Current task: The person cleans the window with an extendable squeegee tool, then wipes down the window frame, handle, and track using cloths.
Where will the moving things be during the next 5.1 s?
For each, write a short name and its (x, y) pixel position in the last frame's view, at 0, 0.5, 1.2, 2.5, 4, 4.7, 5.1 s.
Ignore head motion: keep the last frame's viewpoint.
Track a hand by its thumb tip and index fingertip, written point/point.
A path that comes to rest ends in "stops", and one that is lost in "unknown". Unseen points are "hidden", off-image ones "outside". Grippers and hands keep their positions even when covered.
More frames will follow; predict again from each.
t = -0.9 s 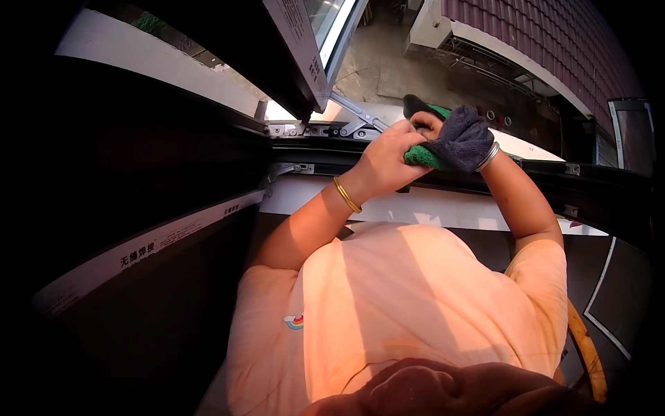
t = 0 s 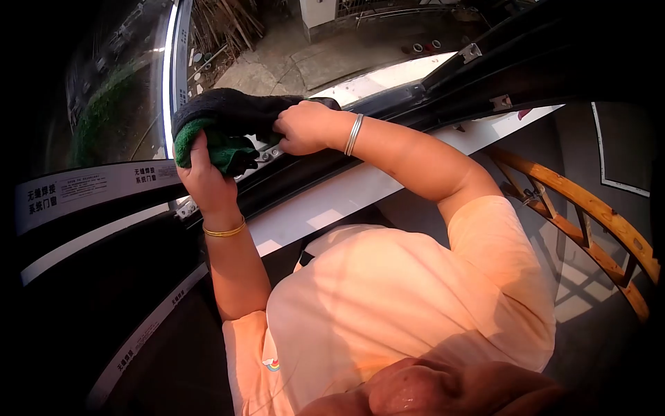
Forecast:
dark gray and green cloth: (231, 116) (325, 100) (348, 95) (328, 107) (321, 114) (313, 113) (324, 113)
left hand: (201, 128)/(200, 118) (303, 117)/(300, 108) (322, 117)/(321, 108) (306, 127)/(305, 116) (288, 127)/(290, 121) (277, 134)/(281, 124) (274, 134)/(280, 124)
right hand: (290, 139)/(289, 133) (392, 93)/(393, 94) (411, 84)/(409, 84) (385, 107)/(386, 107) (412, 88)/(399, 89) (395, 41)/(395, 37) (426, 96)/(425, 94)

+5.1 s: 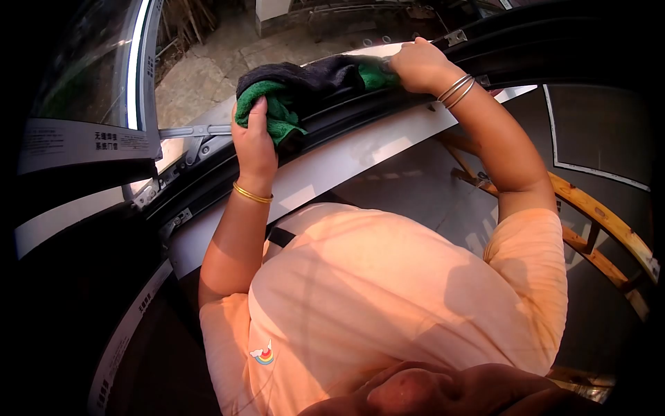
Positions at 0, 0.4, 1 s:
dark gray and green cloth: (310, 81) (294, 77) (285, 87)
left hand: (259, 98)/(265, 89) (238, 97)/(249, 85) (219, 105)/(230, 91)
right hand: (407, 73)/(405, 72) (383, 63)/(377, 52) (389, 75)/(382, 67)

